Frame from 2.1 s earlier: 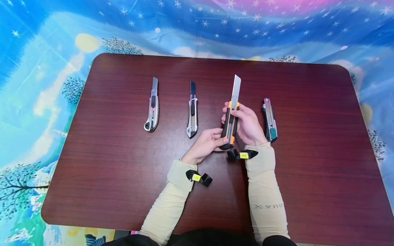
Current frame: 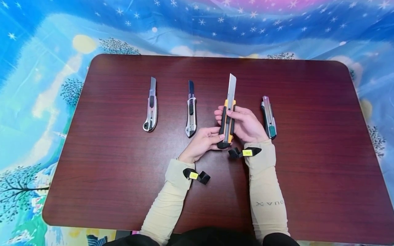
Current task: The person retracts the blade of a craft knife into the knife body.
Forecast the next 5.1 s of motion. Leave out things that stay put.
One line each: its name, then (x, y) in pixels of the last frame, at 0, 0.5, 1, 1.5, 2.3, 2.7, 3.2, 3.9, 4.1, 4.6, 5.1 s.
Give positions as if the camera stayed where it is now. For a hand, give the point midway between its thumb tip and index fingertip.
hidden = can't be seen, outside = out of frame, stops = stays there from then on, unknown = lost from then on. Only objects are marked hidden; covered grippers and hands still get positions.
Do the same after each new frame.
orange and black craft knife: (228, 115) (229, 115) (228, 115) (228, 115) (227, 114) (227, 115) (226, 115) (224, 115) (224, 115) (223, 112) (222, 109)
left hand: (229, 135) (229, 134) (229, 134) (228, 134) (227, 132) (227, 133) (227, 132) (225, 130) (224, 130) (224, 126) (220, 120)
right hand: (225, 110) (225, 110) (225, 111) (224, 111) (222, 112) (222, 112) (222, 112) (220, 111) (220, 112) (219, 114) (217, 114)

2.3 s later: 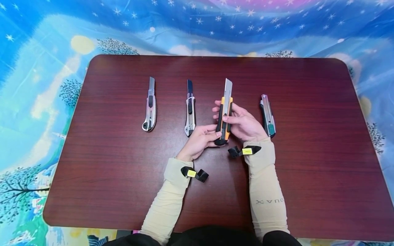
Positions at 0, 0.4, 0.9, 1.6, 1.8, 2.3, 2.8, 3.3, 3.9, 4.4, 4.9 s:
left hand: (226, 131) (226, 131) (226, 131) (224, 129) (223, 129) (222, 125) (219, 119) stops

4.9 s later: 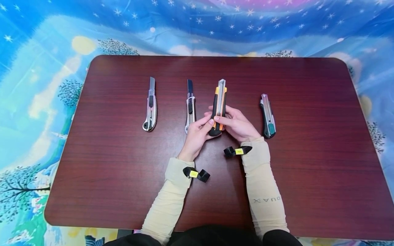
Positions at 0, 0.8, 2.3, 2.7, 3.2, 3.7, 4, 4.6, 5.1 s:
orange and black craft knife: (219, 107) (221, 108) (237, 111) (235, 115) stops
left hand: (217, 117) (219, 120) (192, 114) (192, 116) (194, 117) stops
right hand: (214, 112) (217, 112) (237, 115) (236, 119) (237, 118) (236, 114) (236, 111) (239, 108) (239, 108)

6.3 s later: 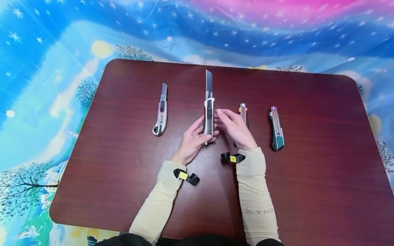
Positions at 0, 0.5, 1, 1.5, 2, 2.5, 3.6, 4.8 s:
right hand: (219, 111) (215, 114) (214, 113) (212, 113) stops

